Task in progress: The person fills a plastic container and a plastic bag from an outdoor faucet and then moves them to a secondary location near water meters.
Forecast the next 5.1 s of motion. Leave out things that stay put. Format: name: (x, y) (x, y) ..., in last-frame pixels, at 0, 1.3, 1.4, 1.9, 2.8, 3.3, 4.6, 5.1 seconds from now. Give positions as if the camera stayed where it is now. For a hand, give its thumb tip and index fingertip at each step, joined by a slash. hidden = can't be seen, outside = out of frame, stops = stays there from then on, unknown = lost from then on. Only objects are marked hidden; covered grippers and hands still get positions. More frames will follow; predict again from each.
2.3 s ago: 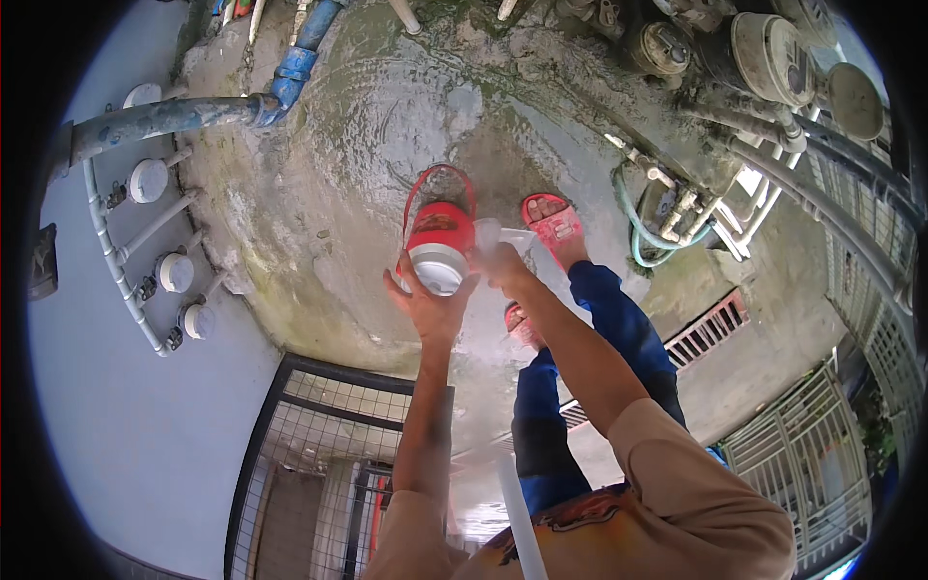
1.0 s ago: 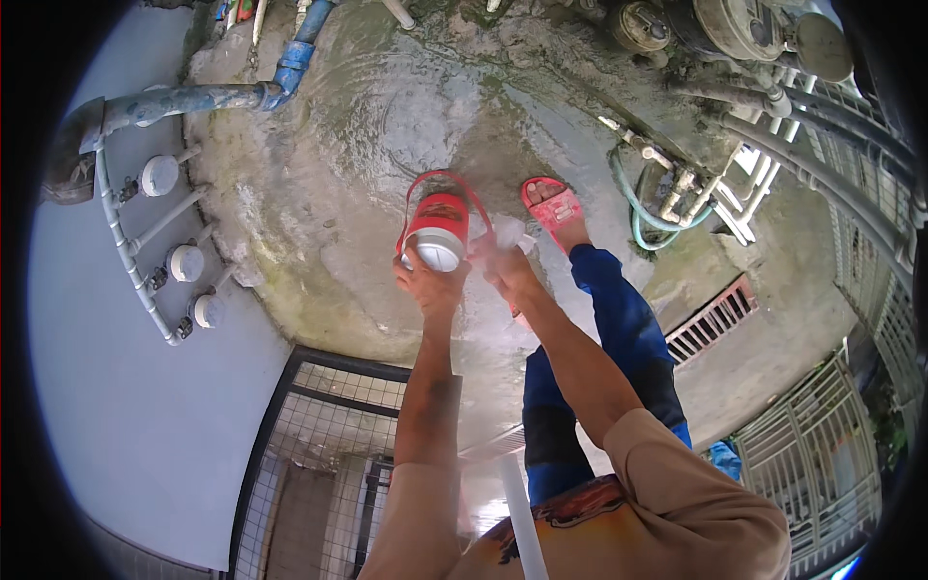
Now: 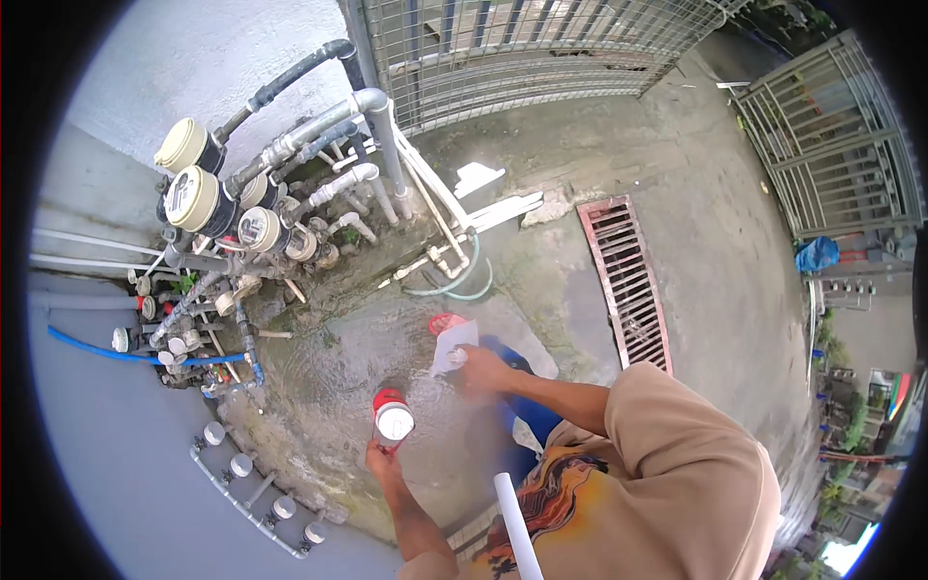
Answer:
red plastic jug with handle: (389, 405) (608, 188) (622, 175) (670, 130) (697, 85) (678, 41) outside outside
white round jug lid: (394, 422) (623, 178) (636, 163) (683, 117) (707, 72) (689, 32) outside outside
clear plastic bag: (454, 348) (744, 263) (757, 245) (771, 172) (773, 91) (752, 68) (737, 38) (739, 41)
left hand: (374, 429)/(375, 434) (598, 163)/(595, 163) (611, 145)/(608, 147) (665, 105)/(658, 102) (697, 60)/(691, 59) (679, 22)/(673, 17) outside outside
right hand: (465, 356)/(458, 349) (764, 260)/(758, 262) (775, 250)/(770, 251) (793, 210)/(790, 214) (779, 92)/(775, 95) (753, 66)/(750, 70) (740, 43)/(740, 44) (746, 47)/(746, 48)

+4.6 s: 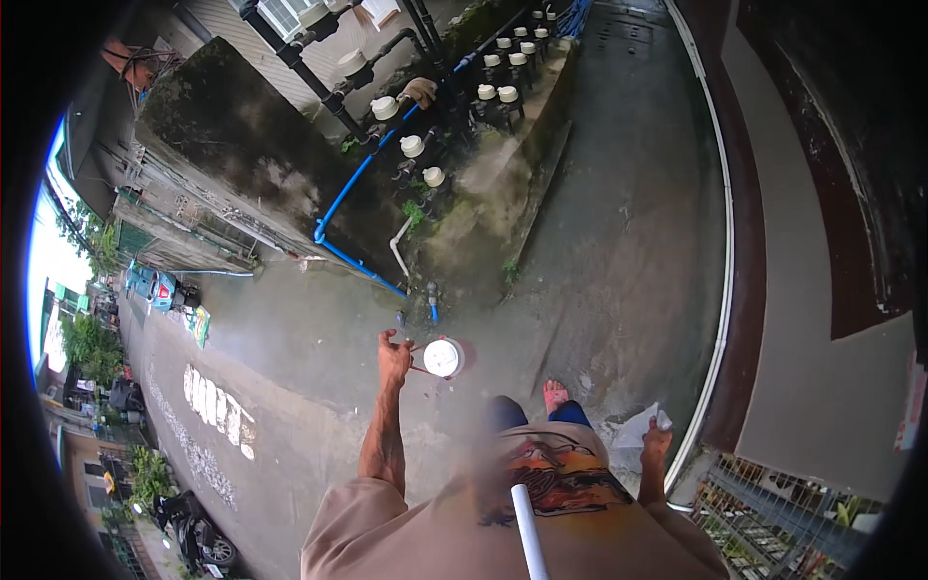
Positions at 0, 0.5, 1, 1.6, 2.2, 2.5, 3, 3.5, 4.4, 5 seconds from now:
red plastic jug with handle: (457, 357) (458, 209) (459, 194) (456, 193) (456, 193) (456, 193) (456, 193) (462, 200) (460, 220) (464, 222)
white round jug lid: (442, 357) (440, 191) (443, 170) (442, 165) (442, 165) (442, 165) (447, 170) (449, 177) (448, 197) (443, 206)
clear plastic bag: (637, 428) (655, 360) (644, 261) (549, 112) (498, 115) (494, 150) (461, 167) stops
left hand: (408, 339)/(394, 328) (422, 184)/(417, 184) (437, 167)/(435, 167) (497, 203)/(481, 202) (485, 131)/(477, 136) (503, 201)/(495, 205) (459, 191)/(438, 180) (456, 198)/(446, 180) (443, 189)/(429, 204) (441, 192)/(428, 208)
right hand: (654, 416)/(656, 415) (679, 332)/(680, 339) (673, 221)/(667, 233) (551, 77)/(548, 90) (481, 80)/(489, 89) (473, 113)/(481, 124) (452, 158)/(454, 153) (463, 204)/(446, 186) stops

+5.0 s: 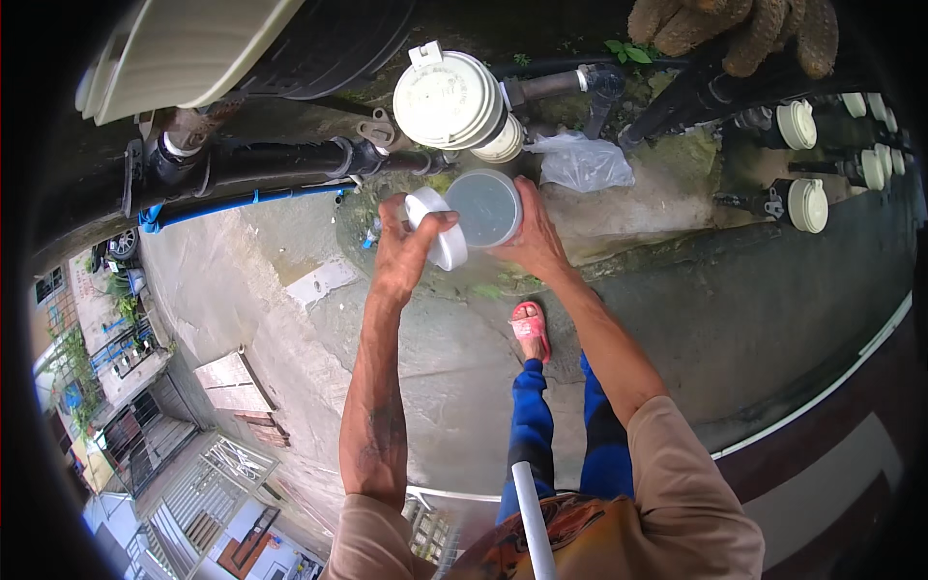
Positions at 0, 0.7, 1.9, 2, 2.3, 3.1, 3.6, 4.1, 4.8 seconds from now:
white round jug lid: (436, 228) (417, 198) stops
clear plastic bag: (583, 162) (583, 162) (579, 193) (578, 193) (580, 201) (591, 203) (582, 216) stops
left hand: (446, 224)/(411, 195) (409, 224)/(419, 218) (573, 221)/(573, 214) (573, 226)/(574, 220) (587, 243)/(596, 232) (565, 210)/(579, 189) (464, 220)/(457, 198) (486, 205)/(467, 181) (490, 213)/(490, 188)
right hand: (491, 243)/(516, 178) (601, 356)/(606, 339) (620, 199)/(622, 214) (623, 198)/(623, 214) (625, 196)/(620, 217) (632, 217)/(636, 209) (630, 227)/(622, 188) stops

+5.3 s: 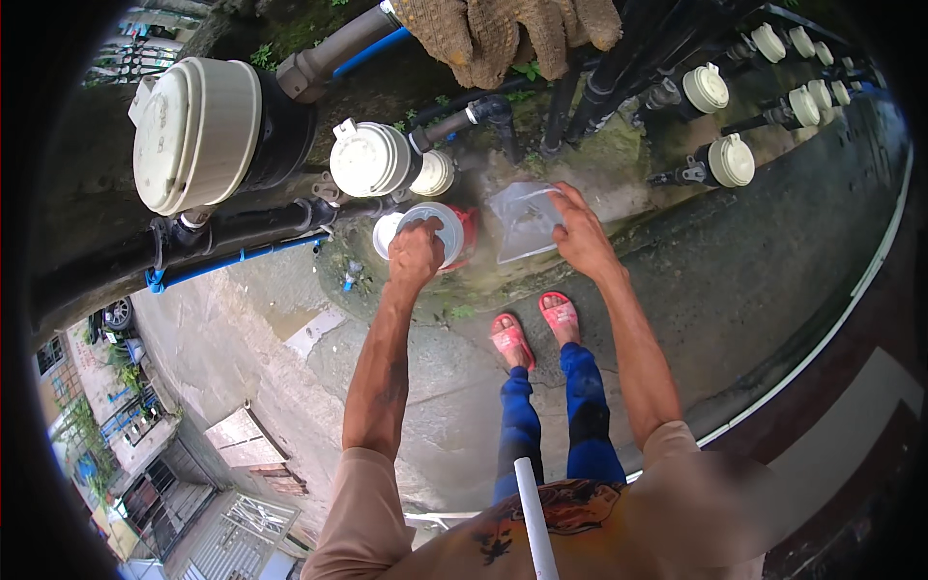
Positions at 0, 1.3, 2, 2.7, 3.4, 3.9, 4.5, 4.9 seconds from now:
clear plastic bag: hidden (523, 220) (522, 221) (534, 214) (578, 291) hidden hidden hidden
left hand: (435, 237)/(437, 223) (416, 241)/(435, 215) (414, 243)/(421, 231) (495, 256)/(514, 232) (532, 309)/(520, 247) unknown

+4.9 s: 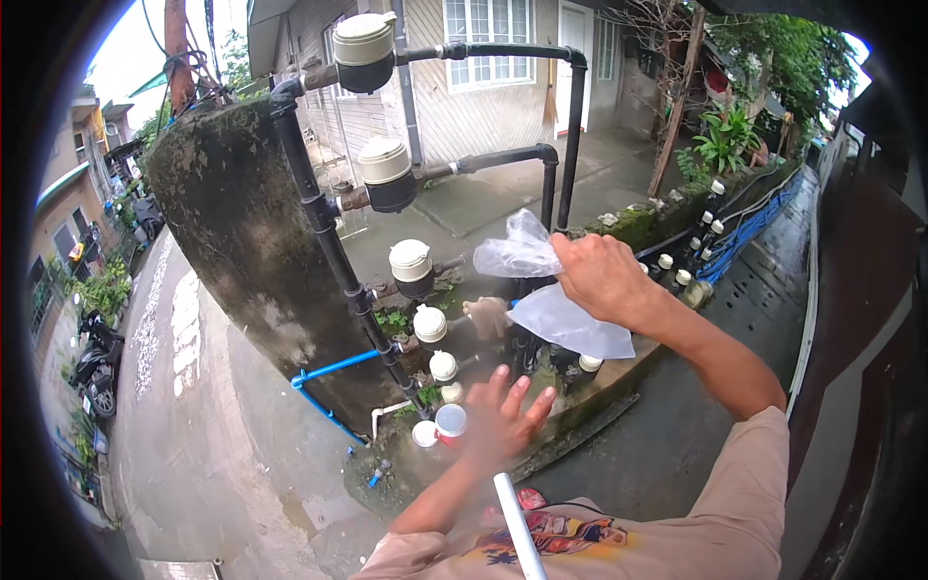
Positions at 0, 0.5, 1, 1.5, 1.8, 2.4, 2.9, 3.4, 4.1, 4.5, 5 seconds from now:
clear plastic bag: (558, 302) (550, 252) (609, 212) (525, 316) (520, 455) (486, 452) (513, 455) (527, 424) (534, 390) (526, 388) (526, 388)
left hand: (539, 390)/(546, 381) (528, 290)/(527, 261) (518, 330)/(522, 322) (547, 383)/(558, 340) (531, 437)/(523, 392) (489, 434)/(489, 426) (502, 442)/(511, 437) (526, 432)/(524, 430) (530, 392)/(529, 394) (514, 403)/(512, 389) (474, 560)/(471, 561)
right hand: (564, 261)/(566, 248) (559, 189)/(559, 187) (608, 176)/(602, 171) (516, 321)/(520, 333) (500, 428)/(500, 418) (491, 442)/(488, 438) (516, 440)/(517, 435) (534, 442)/(537, 426) (527, 412)/(536, 401) (526, 410)/(537, 397) (549, 531)/(554, 526)

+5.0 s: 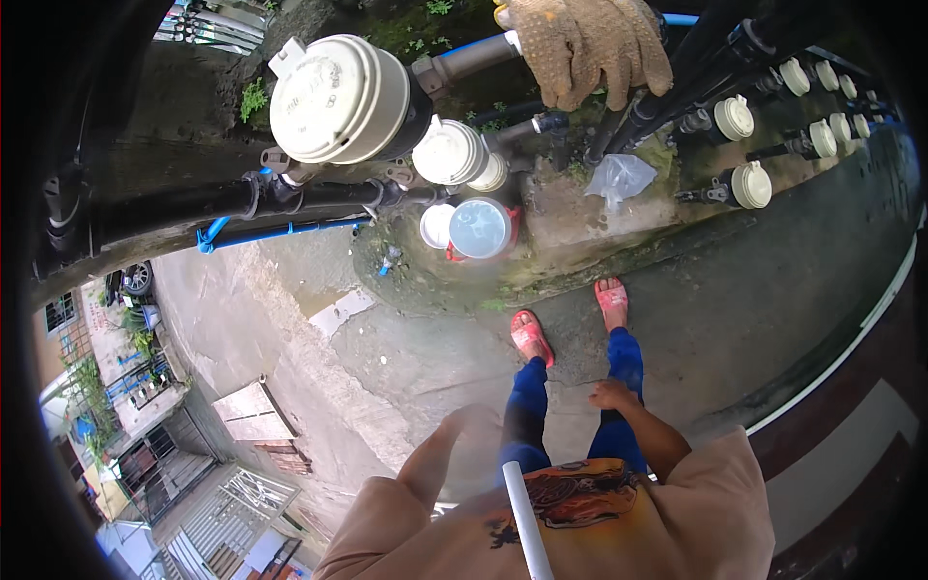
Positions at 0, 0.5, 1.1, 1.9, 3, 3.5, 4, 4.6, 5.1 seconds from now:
white round jug lid: (436, 226) (397, 235) (389, 282) (439, 244) (449, 243) (438, 240) (444, 241) (435, 241) (443, 241)
left hand: (479, 434)/(476, 423) (411, 244)/(380, 223) (397, 264)/(389, 270) (461, 264)/(426, 223) (436, 271)/(464, 219) (462, 243)/(419, 213) (458, 261)/(424, 223) (465, 245)/(412, 219) (466, 250)/(422, 207)
right hand: (573, 396)/(580, 382) (580, 410)/(588, 396) (554, 393)/(564, 379) (482, 270)/(495, 218) (460, 272)/(467, 214) (453, 270)/(462, 213) (455, 271)/(461, 217) (460, 272)/(461, 213) (463, 274)/(460, 212)

